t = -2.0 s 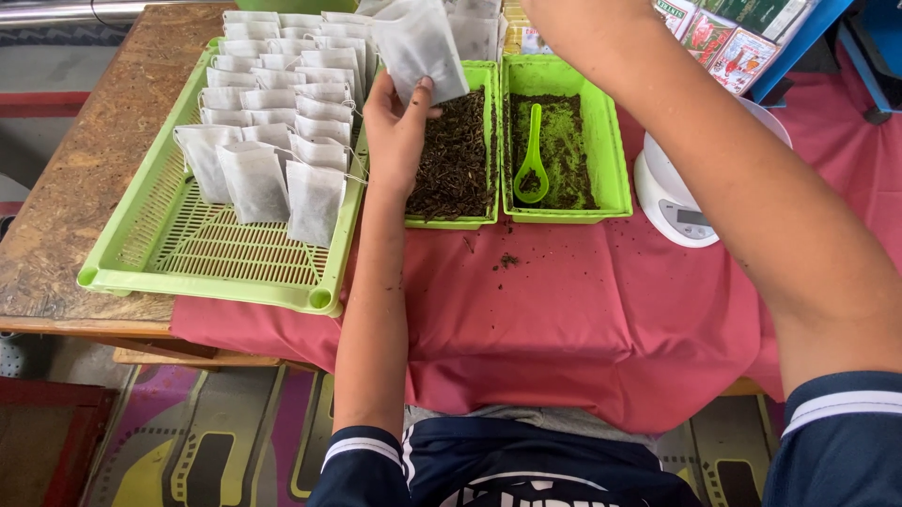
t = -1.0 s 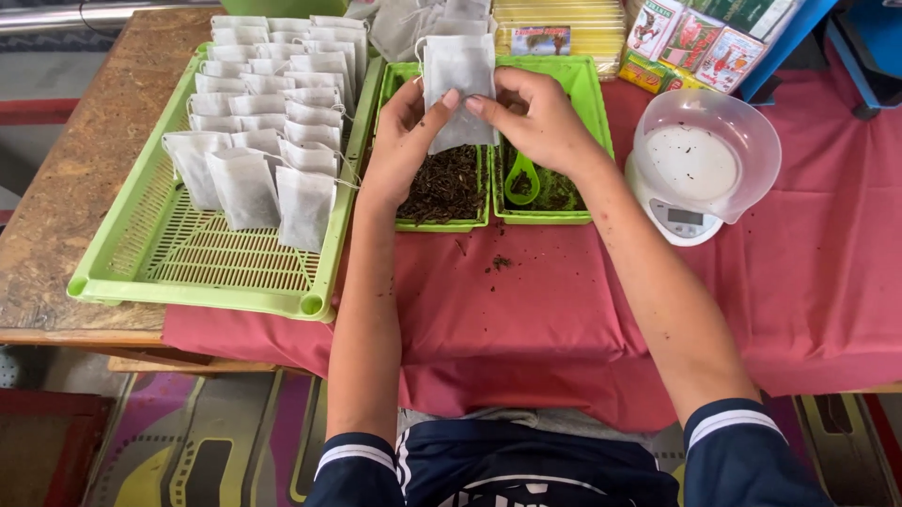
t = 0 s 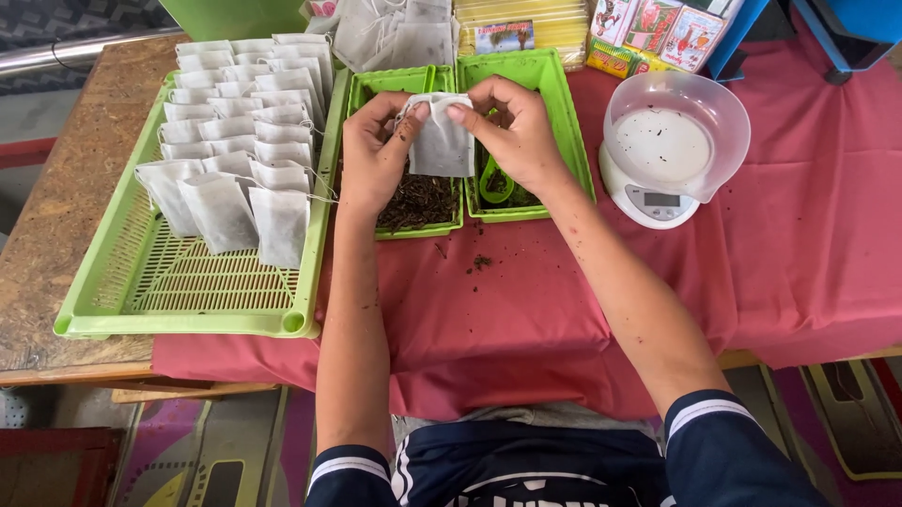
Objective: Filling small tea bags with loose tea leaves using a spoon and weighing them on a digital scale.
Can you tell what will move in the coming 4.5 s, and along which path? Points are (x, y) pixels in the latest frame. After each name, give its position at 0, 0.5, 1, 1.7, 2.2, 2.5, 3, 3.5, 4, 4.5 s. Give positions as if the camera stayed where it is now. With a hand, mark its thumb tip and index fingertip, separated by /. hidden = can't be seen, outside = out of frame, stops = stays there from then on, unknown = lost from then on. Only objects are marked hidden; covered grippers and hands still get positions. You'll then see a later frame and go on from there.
white drawstring tea bag: (441, 135) (456, 135) (452, 134) (454, 149) stops
left hand: (424, 108)/(428, 113) (428, 106)/(430, 119) (440, 123)/(432, 122) (440, 145)/(433, 139) (441, 146)/(432, 139) (458, 135)/(452, 116) (460, 132)/(441, 144) (462, 133)/(430, 144) (459, 133)/(444, 143) (459, 138)/(440, 144)
right hand: (451, 110)/(461, 113) (469, 95)/(464, 96) (458, 115)/(463, 107) (457, 135)/(458, 127) (458, 134)/(464, 130) (462, 121)/(465, 115) stops

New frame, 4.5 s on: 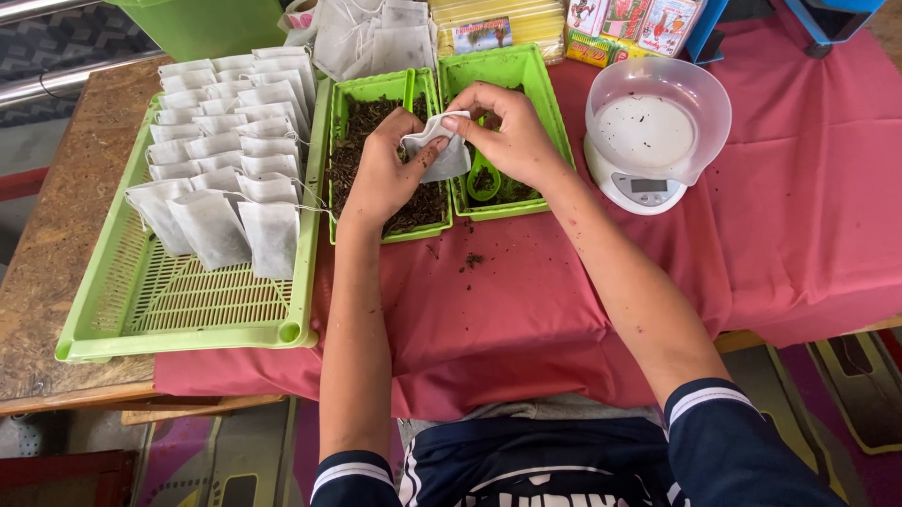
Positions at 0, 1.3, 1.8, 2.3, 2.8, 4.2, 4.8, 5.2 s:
white drawstring tea bag: (440, 146) (450, 131) (432, 119) (433, 118) (444, 104) (444, 65) (444, 65) (423, 79)
left hand: (442, 139)/(424, 146) (427, 121)/(416, 146) (410, 109)/(401, 133) (416, 113)/(417, 115) (441, 133)/(434, 119) (426, 113)/(426, 107) (422, 114)/(425, 105) (419, 123)/(416, 120)
right hand: (445, 120)/(449, 118) (462, 95)/(465, 93) (448, 109)/(443, 105) (451, 111)/(468, 111) (465, 92)/(471, 84) (460, 100)/(456, 95) (460, 99)/(457, 95) (683, 192)/(675, 196)

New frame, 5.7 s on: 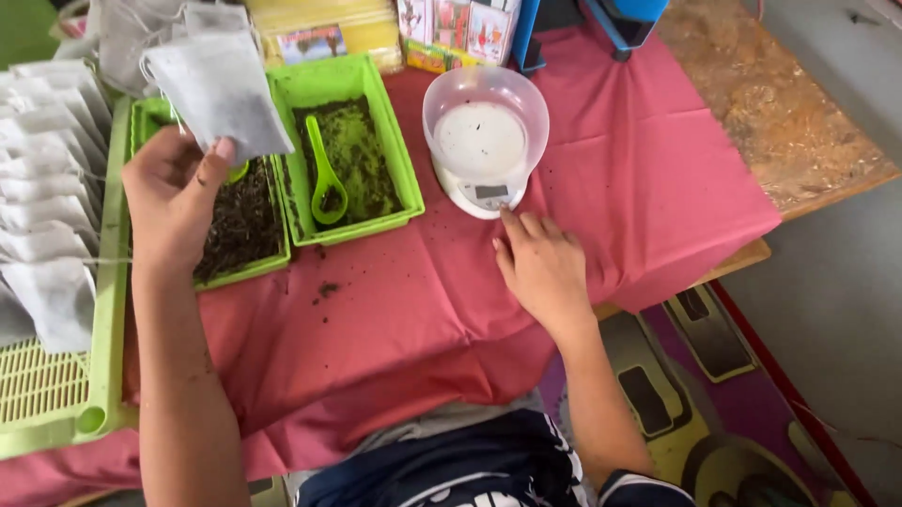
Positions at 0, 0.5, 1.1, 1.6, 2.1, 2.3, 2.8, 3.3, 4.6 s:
white drawstring tea bag: (223, 96) (218, 93) (264, 72) (473, 16) (492, 29) (485, 38) (466, 84) stops
left hand: (229, 143)/(223, 154) (223, 141)/(220, 145) (270, 121)/(266, 105) (464, 57)/(443, 41) (473, 51)/(465, 41) (470, 58)/(457, 54) (440, 51)/(418, 31) (442, 55)/(442, 36) (456, 73)/(453, 54)
right hand: (501, 240)/(505, 208) (495, 242)/(504, 205) (551, 216)/(536, 200) (495, 37)/(502, 43) (506, 58)/(520, 66) (501, 66)/(512, 69) (515, 42)/(515, 31) (520, 36)/(508, 50) (512, 42)/(488, 43)

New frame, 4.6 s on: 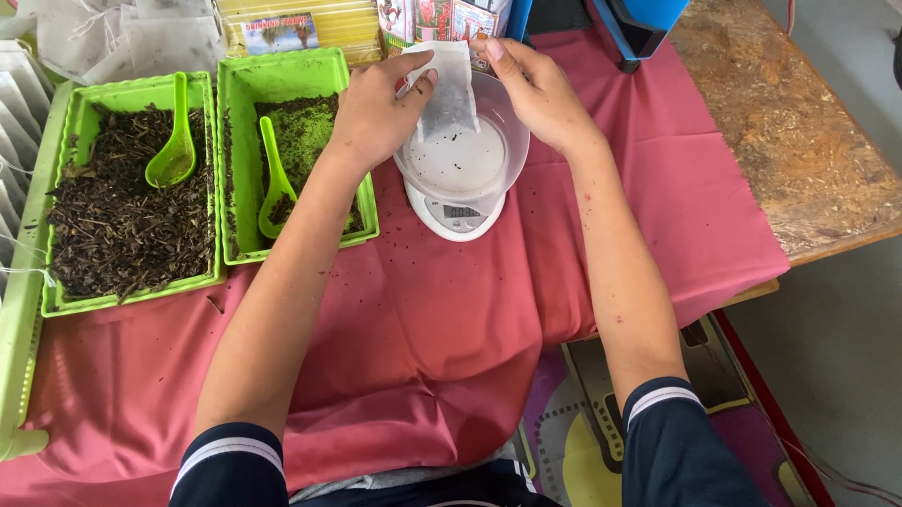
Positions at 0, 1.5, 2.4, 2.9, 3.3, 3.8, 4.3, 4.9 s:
white drawstring tea bag: (444, 89) (256, 24) (112, 82) (106, 74) (115, 77) (115, 71) (121, 70) (150, 85)
left hand: (432, 76)/(432, 52) (251, 23)/outside (43, 81)/(33, 28) (84, 109)/(105, 109) (89, 112)/(107, 110) (112, 120)/(121, 109) (105, 119)/(120, 106) (126, 126)/(149, 115)
right hand: (492, 45)/(470, 43) outside (165, 128)/(149, 117) (153, 116)/(155, 95) (164, 131)/(166, 111) (143, 111)/(152, 104) (213, 120)/(207, 102) (227, 124)/(226, 116)

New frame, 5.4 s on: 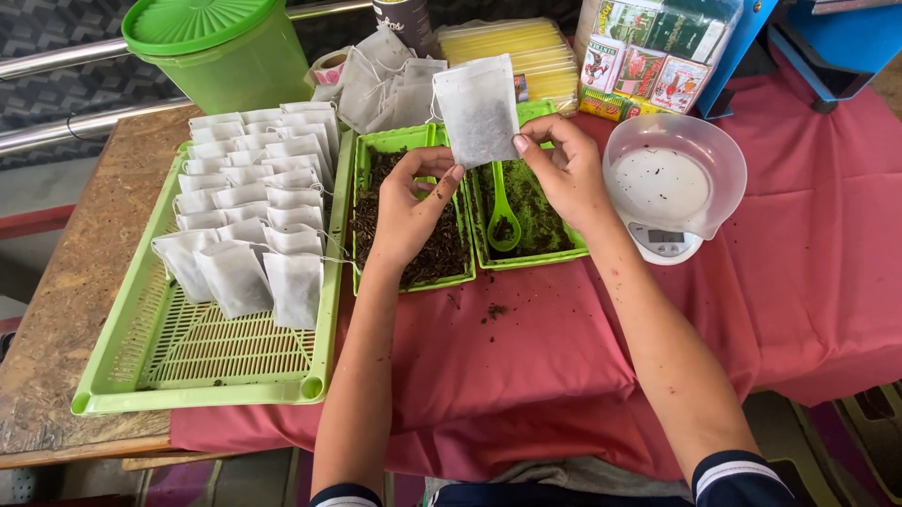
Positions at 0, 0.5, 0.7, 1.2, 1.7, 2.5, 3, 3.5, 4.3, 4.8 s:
white drawstring tea bag: (478, 111) (478, 110) (477, 111) (476, 116) (460, 141) (444, 173) (454, 179) (488, 174) (494, 144) (481, 126)
left hand: (457, 165)/(455, 151) (440, 187)/(451, 163) (442, 186)/(454, 161) (436, 174)/(447, 148) (419, 151)/(423, 142) (421, 149)/(425, 153) (439, 153)/(442, 156) (472, 185)/(459, 162) (471, 177)/(462, 160) (468, 174)/(464, 167)
right hand: (521, 138)/(518, 135) (522, 135)/(522, 133) (524, 131)/(524, 129) (524, 134)/(522, 132) (508, 147)/(505, 143) (528, 129)/(514, 128) (488, 173)/(486, 156) (509, 148)/(510, 141) (494, 169)/(496, 154) (492, 173)/(491, 158)

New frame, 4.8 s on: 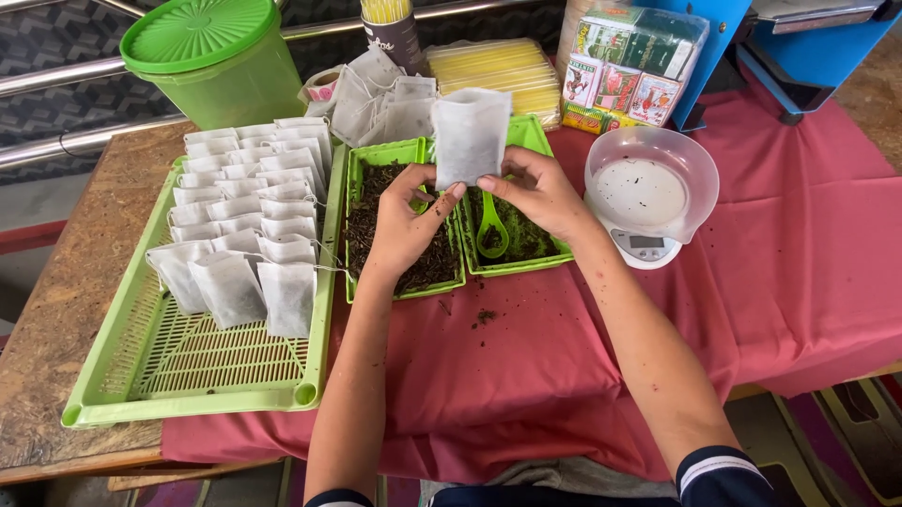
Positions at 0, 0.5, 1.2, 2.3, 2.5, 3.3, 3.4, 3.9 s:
white drawstring tea bag: (469, 138) (461, 144) (475, 157) (464, 174) (466, 177) (469, 191) (472, 187) (454, 163)
left hand: (458, 183)/(454, 177) (460, 185)/(450, 175) (469, 197)/(455, 184) (468, 183)/(453, 176) (472, 186)/(457, 175) (468, 193)/(457, 180) (483, 205)/(468, 188) (461, 187)/(453, 187)
right hand: (481, 182)/(480, 168) (481, 183)/(479, 167) (478, 188)/(479, 165) (475, 186)/(472, 168) (477, 181)/(474, 162) (490, 167)/(491, 173) (493, 162)/(492, 168) (475, 191)/(473, 185)

